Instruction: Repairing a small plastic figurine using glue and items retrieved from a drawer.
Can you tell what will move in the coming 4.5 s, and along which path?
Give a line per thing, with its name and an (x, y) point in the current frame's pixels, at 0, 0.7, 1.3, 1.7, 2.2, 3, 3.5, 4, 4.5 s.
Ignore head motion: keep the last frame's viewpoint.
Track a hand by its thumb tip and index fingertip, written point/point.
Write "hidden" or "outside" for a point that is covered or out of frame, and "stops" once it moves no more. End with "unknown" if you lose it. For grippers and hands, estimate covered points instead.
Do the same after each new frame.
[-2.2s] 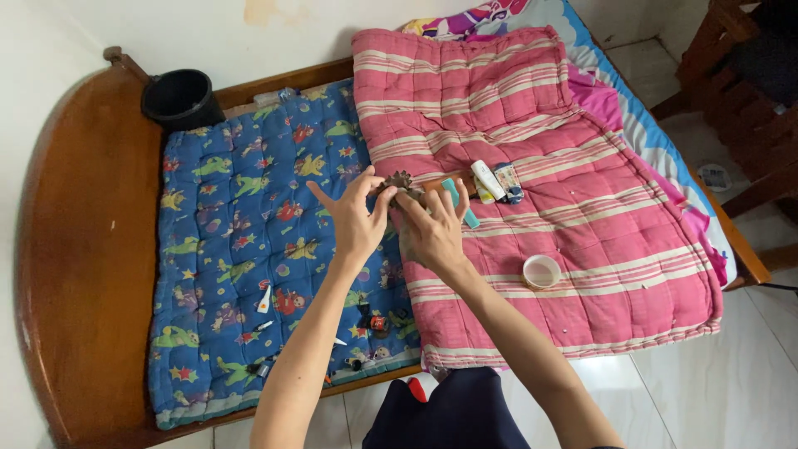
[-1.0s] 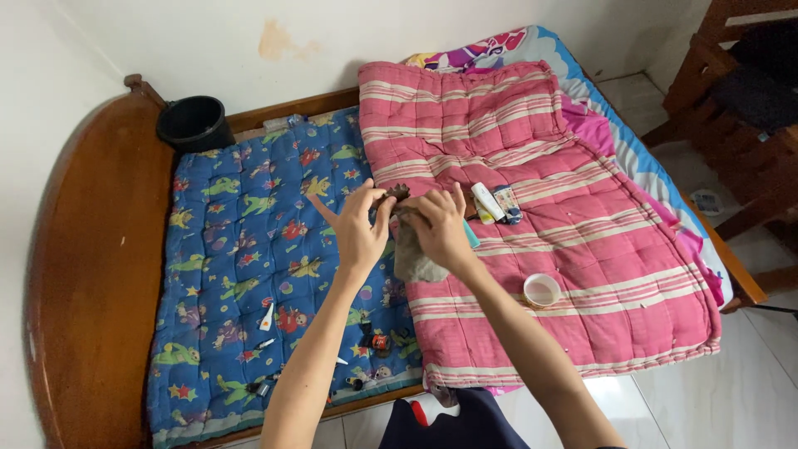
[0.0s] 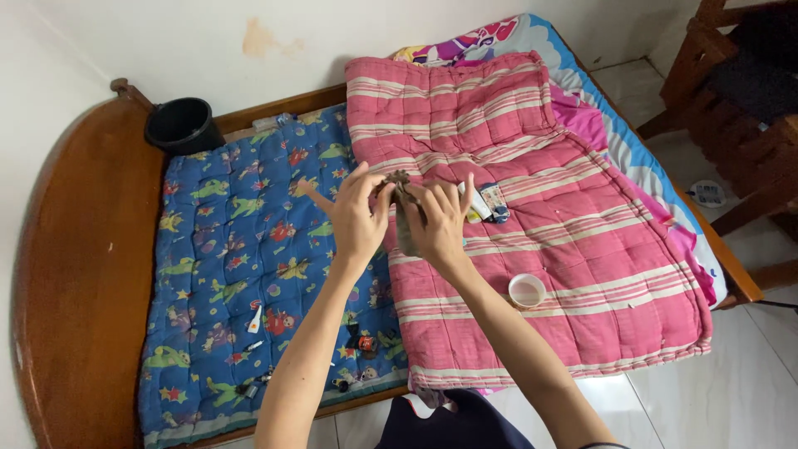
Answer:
dark toothed sprocket: (394, 187) (398, 195) (400, 205) (393, 203) (398, 201) (389, 191) (393, 189) (392, 182) (398, 197)
grey-green cloth: (408, 227) (430, 211) (425, 217) (416, 225) (420, 221) (419, 228) (413, 226) (411, 232) (420, 215)
left hand: (390, 186)/(383, 182) (397, 189)/(392, 184) (399, 199)/(391, 194) (393, 197)/(386, 192) (396, 196)/(388, 194) (386, 186)/(380, 184) (389, 184)/(381, 179) (386, 179)/(379, 177) (406, 195)/(400, 182)
right hand: (409, 203)/(409, 187) (420, 196)/(411, 179) (421, 210)/(412, 202) (418, 209)/(412, 195) (421, 213)/(415, 206) (427, 209)/(422, 202) (419, 202)/(416, 194) (419, 205)/(423, 197) (429, 197)/(424, 186)

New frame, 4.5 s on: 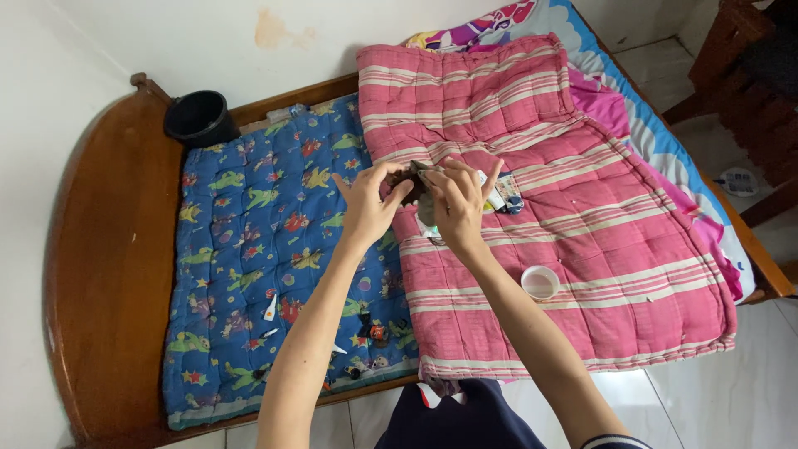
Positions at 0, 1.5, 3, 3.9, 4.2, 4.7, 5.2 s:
dark toothed sprocket: (404, 185) (389, 203) (364, 208) (379, 198) (379, 199) (352, 203) (324, 216)
grey-green cloth: (426, 203) (425, 220) (396, 236) (418, 199) (412, 218) (381, 215) (351, 232)
left hand: (411, 183)/(405, 170) (390, 208)/(387, 196) (362, 206)/(357, 198) (379, 199)/(374, 191) (380, 202)/(375, 193) (352, 202)/(346, 194) (324, 218)/(318, 208)
right hand: (436, 184)/(430, 173) (417, 208)/(406, 200) (404, 215)/(400, 205) (416, 207)/(410, 201) (415, 200)/(407, 189) (388, 215)/(375, 211) (346, 223)/(343, 211)

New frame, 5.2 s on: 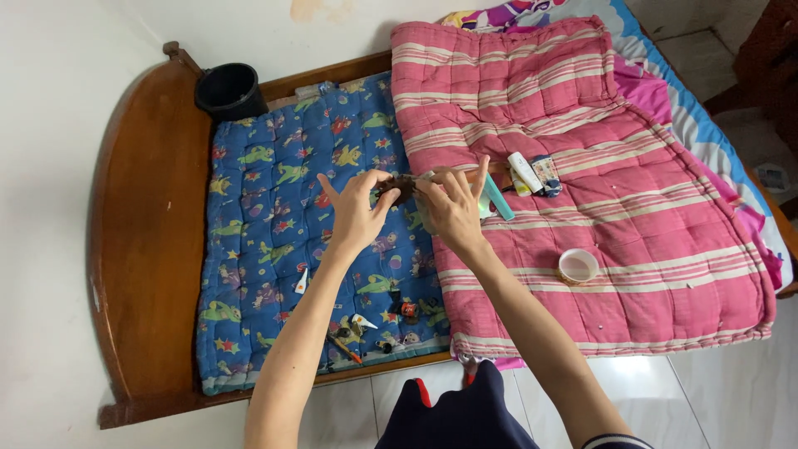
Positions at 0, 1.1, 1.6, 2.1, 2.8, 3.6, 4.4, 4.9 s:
dark toothed sprocket: (395, 188) (373, 195) (383, 190) (398, 183) (415, 176) (402, 163) (388, 176) (381, 174)
grey-green cloth: (424, 206) (399, 226) (404, 215) (420, 208) (440, 198) (427, 199) (415, 182) (415, 194)
left hand: (396, 190)/(389, 180) (373, 197)/(362, 184) (380, 186)/(371, 181) (396, 180)/(388, 178) (417, 176)/(408, 167) (401, 163)/(391, 159) (386, 179)/(377, 168) (381, 176)/(375, 163)
right hand: (418, 196)/(418, 183) (402, 207)/(399, 193) (407, 211)/(401, 193) (428, 202)/(422, 186) (441, 193)/(438, 179) (421, 197)/(418, 187) (412, 181)/(409, 170) (425, 187)/(412, 179)

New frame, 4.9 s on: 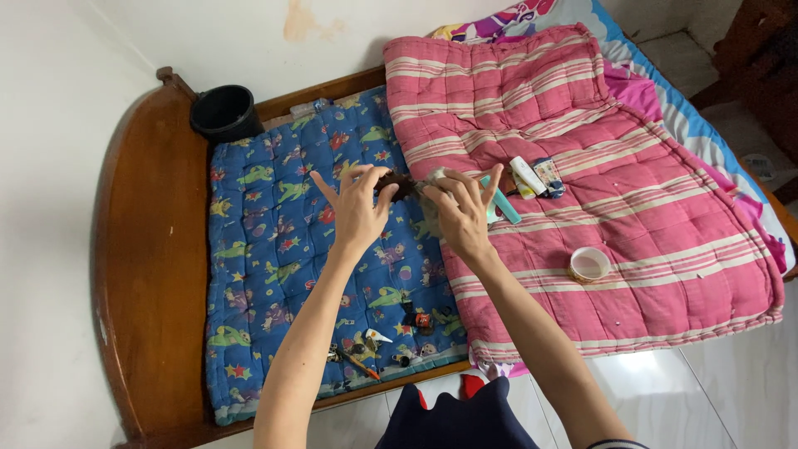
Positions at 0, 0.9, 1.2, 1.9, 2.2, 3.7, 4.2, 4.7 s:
dark toothed sprocket: (395, 186) (399, 186) (396, 184) (397, 188) (397, 189) (368, 206) (372, 202) (396, 193)
grey-green cloth: (430, 203) (428, 202) (434, 212) (432, 211) (425, 212) (376, 239) (396, 212) (405, 193)
left hand: (395, 187)/(389, 176) (401, 189)/(399, 179) (397, 185)/(391, 175) (399, 186)/(389, 177) (398, 188)/(389, 178) (366, 208)/(365, 195) (369, 210)/(368, 188) (383, 191)/(385, 181)
right hand: (440, 196)/(427, 189) (426, 193)/(417, 184) (440, 193)/(428, 187) (440, 196)/(429, 188) (430, 196)/(421, 189) (390, 208)/(389, 195) (392, 223)/(392, 211) (413, 222)/(397, 208)

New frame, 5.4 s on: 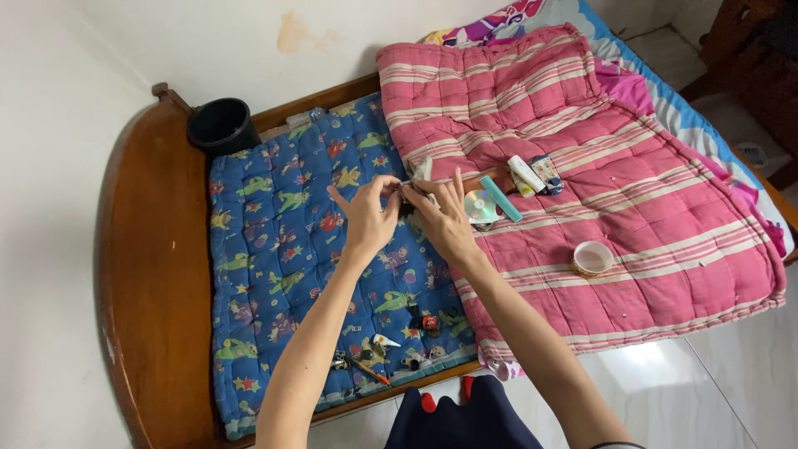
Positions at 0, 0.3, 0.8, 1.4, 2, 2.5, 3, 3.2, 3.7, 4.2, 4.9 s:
dark toothed sprocket: (405, 198) (405, 191) (409, 191) (408, 201) (404, 190) (401, 186) (406, 184) (406, 182) (395, 188) (395, 185) (385, 194)
grey-green cloth: (420, 178) (429, 191) (426, 234) (433, 197) (436, 193) (432, 211) (430, 217) (436, 217) (442, 192) (422, 216) (417, 230)
left hand: (398, 193)/(398, 183) (395, 185)/(393, 180) (402, 194)/(406, 174) (407, 200)/(406, 196) (399, 188)/(394, 185) (396, 183)/(390, 184) (398, 185)/(390, 185) (398, 184)/(391, 185) (389, 189)/(383, 189) (390, 184)/(385, 184) (380, 194)/(375, 192)
right hand: (420, 207)/(405, 190) (434, 216)/(416, 200) (434, 201)/(441, 191) (432, 202)/(427, 189) (424, 198)/(425, 181) (430, 219)/(422, 205) (427, 211)/(421, 194) (423, 213)/(412, 195) (428, 199)/(424, 185) (419, 221)/(407, 207) (418, 226)/(411, 215)

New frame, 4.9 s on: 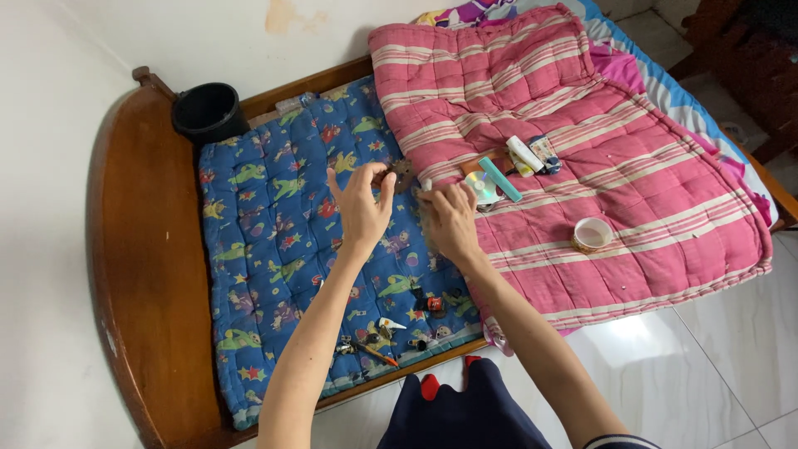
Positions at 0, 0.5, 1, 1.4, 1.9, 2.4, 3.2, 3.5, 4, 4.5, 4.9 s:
dark toothed sprocket: (398, 175) (390, 196) (395, 217) (383, 241) (358, 253) (337, 264) (361, 268) (376, 271) (420, 288) (473, 307) (492, 327)
grey-green cloth: (426, 211) (435, 222) (439, 240) (437, 262) (424, 264) (408, 277) (415, 290) stops
left hand: (392, 174)/(386, 173) (387, 194)/(383, 193) (393, 217)/(390, 216) (381, 241)/(378, 241) (357, 255)/(354, 253) (335, 265)/(332, 264) (359, 265)/(356, 264) (368, 263)/(366, 261) (413, 279)/(410, 274) (464, 302)/(469, 283) (452, 299)/(475, 291)
right hand: (428, 207)/(422, 195) (439, 199)/(441, 193) (446, 219)/(448, 208) (442, 238)/(442, 228) (425, 247)/(426, 237) (411, 259)/(413, 249) (414, 271)/(417, 256) (396, 284)/(399, 266) (433, 296)/(441, 296) (472, 317)/(486, 314) (487, 341)/(501, 345)

